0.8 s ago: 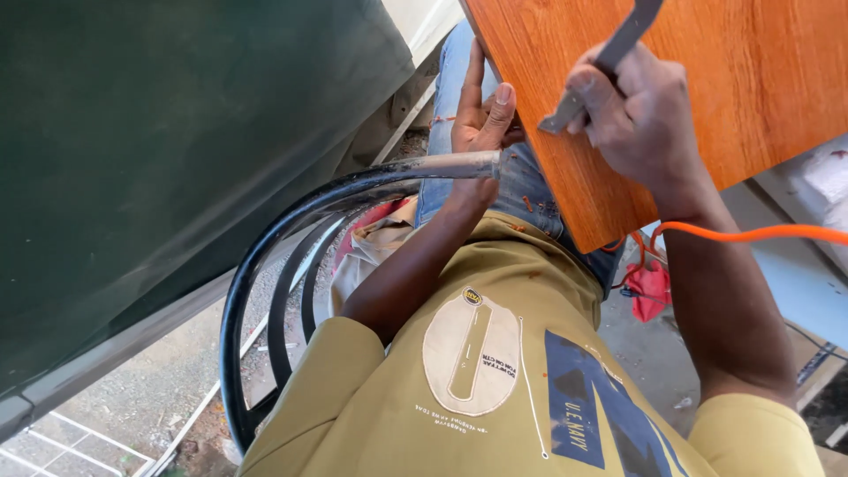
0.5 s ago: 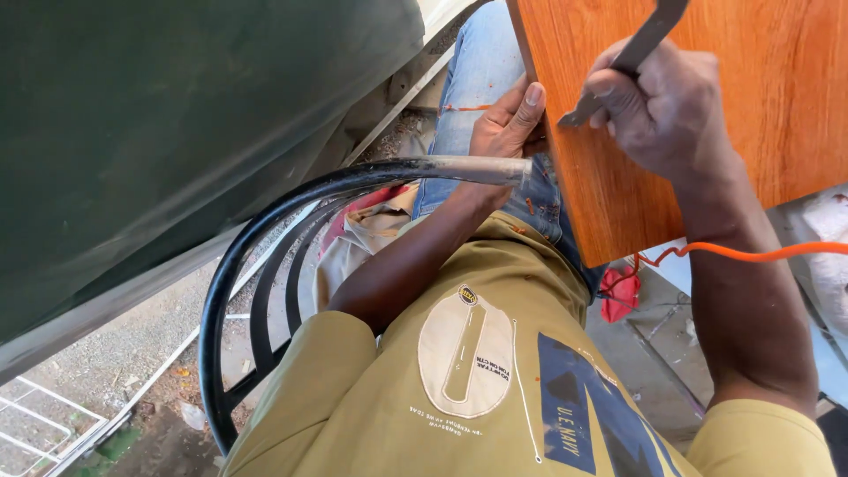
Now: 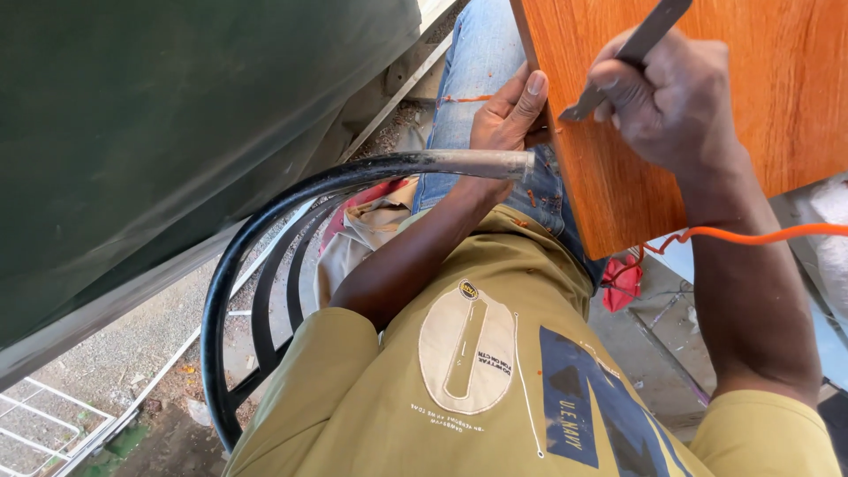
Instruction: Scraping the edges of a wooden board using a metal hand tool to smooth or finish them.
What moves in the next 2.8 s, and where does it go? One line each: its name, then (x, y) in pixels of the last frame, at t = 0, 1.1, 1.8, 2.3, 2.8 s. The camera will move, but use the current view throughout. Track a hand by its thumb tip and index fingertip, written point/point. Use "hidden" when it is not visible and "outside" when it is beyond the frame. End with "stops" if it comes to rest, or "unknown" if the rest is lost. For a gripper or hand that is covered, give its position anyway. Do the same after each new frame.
orange-brown wooden board: (709, 77) (745, 35) stops
flat metal scraper: (629, 56) outside outside outside outside
left hand: (539, 81)/(550, 53) (648, 305)/(676, 255) (805, 168)/(750, 166) (709, 336)/(728, 327) unknown
right hand: (594, 76)/(595, 79) outside/(803, 218) outside outside outside

